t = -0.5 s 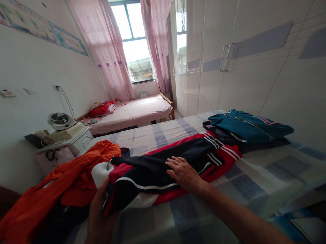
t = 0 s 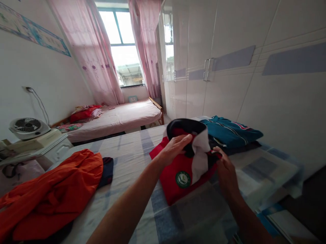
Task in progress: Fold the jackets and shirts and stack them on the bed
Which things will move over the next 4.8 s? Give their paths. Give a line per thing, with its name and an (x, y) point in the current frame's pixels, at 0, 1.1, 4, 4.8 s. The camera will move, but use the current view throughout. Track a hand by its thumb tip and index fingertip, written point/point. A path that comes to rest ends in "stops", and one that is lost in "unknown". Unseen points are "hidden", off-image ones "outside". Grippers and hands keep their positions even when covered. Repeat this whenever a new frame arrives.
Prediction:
red, black and white track jacket: (184, 165) (174, 162) (189, 135) (189, 135)
orange hooded jacket: (53, 190) (53, 190) (53, 190) (43, 206)
left hand: (189, 139)/(192, 141) (146, 156)/(143, 148) (143, 184)/(153, 177) (43, 188)/(42, 182)

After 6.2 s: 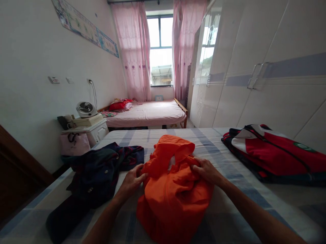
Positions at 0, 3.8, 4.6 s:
orange hooded jacket: (172, 186) hidden (183, 163)

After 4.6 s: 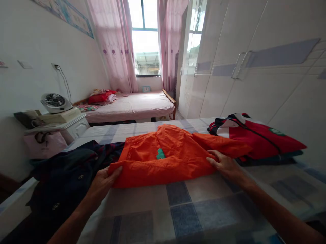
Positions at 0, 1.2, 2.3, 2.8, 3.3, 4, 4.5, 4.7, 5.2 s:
orange hooded jacket: (171, 157) (171, 166) (173, 166) (171, 164) (171, 164) (169, 163) (170, 166) stops
left hand: (124, 166)/(126, 168) (143, 155)/(144, 152) (140, 167)/(139, 170) (141, 166)/(146, 158) (141, 148)/(143, 144) (133, 138)/(134, 137) (126, 164)/(132, 165) (134, 154)/(139, 153) (142, 157)/(141, 149)
right hand: (211, 155)/(209, 150) (197, 169)/(194, 156) (204, 163)/(203, 154) (196, 161)/(188, 152) (185, 145)/(182, 140) (179, 128)/(178, 129) (196, 151)/(191, 151) (191, 132)/(187, 132) (181, 132)/(180, 132)

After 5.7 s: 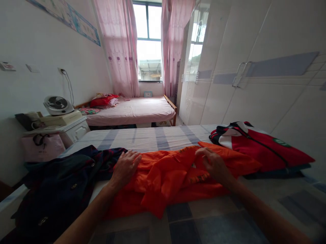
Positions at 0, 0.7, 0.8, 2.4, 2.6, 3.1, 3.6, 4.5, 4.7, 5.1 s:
orange hooded jacket: (173, 178) (174, 178) (173, 177) (174, 175) (174, 175) (168, 175) (177, 174) (168, 178) (168, 178) (178, 186)
left hand: (142, 159)/(144, 155) (141, 156)/(138, 151) (138, 163)/(137, 156) (151, 168)/(150, 159) (154, 166)/(154, 156) (170, 174)/(170, 163) (170, 175)/(170, 164) (188, 180)/(186, 163) (192, 180)/(190, 165) (206, 181)/(208, 168)
right hand: (203, 162)/(194, 157) (198, 149)/(194, 147) (198, 148)/(194, 148) (251, 176)/(263, 170) (239, 170)/(248, 155) (230, 153)/(230, 145) (243, 142)/(237, 140) (228, 165)/(225, 167) (221, 171)/(217, 169) (218, 159)/(220, 161)

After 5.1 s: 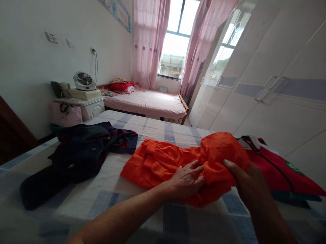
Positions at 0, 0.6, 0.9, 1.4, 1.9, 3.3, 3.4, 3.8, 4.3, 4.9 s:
orange hooded jacket: (183, 169) (154, 165) (154, 165) (154, 164) (150, 160) (268, 160) stops
dark plaid button shirt: (81, 155) (81, 155) (81, 155) (81, 155) (81, 155) (81, 155) (81, 155) (87, 144) (104, 139) (164, 161)
left hand: (206, 177)/(211, 168) (122, 203)/(133, 192) (155, 189)/(161, 170) (153, 191)/(160, 171) (152, 187)/(157, 170) (147, 182)/(152, 170) (147, 183)/(152, 171) (93, 155)/(89, 143) (122, 109)/(125, 106) (158, 97)/(162, 98)
right hand: (223, 160)/(224, 163) (142, 155)/(137, 154) (160, 143)/(157, 134) (182, 144)/(183, 140) (175, 159)/(172, 158) unknown

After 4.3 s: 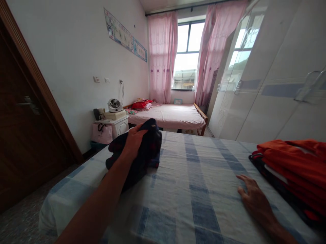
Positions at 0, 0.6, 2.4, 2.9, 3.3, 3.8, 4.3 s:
dark plaid button shirt: (138, 155) (203, 177) (193, 169) (191, 172) (184, 196) (184, 188) (186, 178)
left hand: (150, 129)/(151, 125) (181, 118)/(183, 117) (153, 132)/(148, 128) (148, 169)/(149, 163) unknown
right hand: (238, 185)/(235, 176) (228, 165)/(222, 162) (243, 144)/(246, 136) (247, 207)/(243, 196) (305, 234)/(292, 222) (244, 170)/(240, 166) (246, 163)/(244, 160)

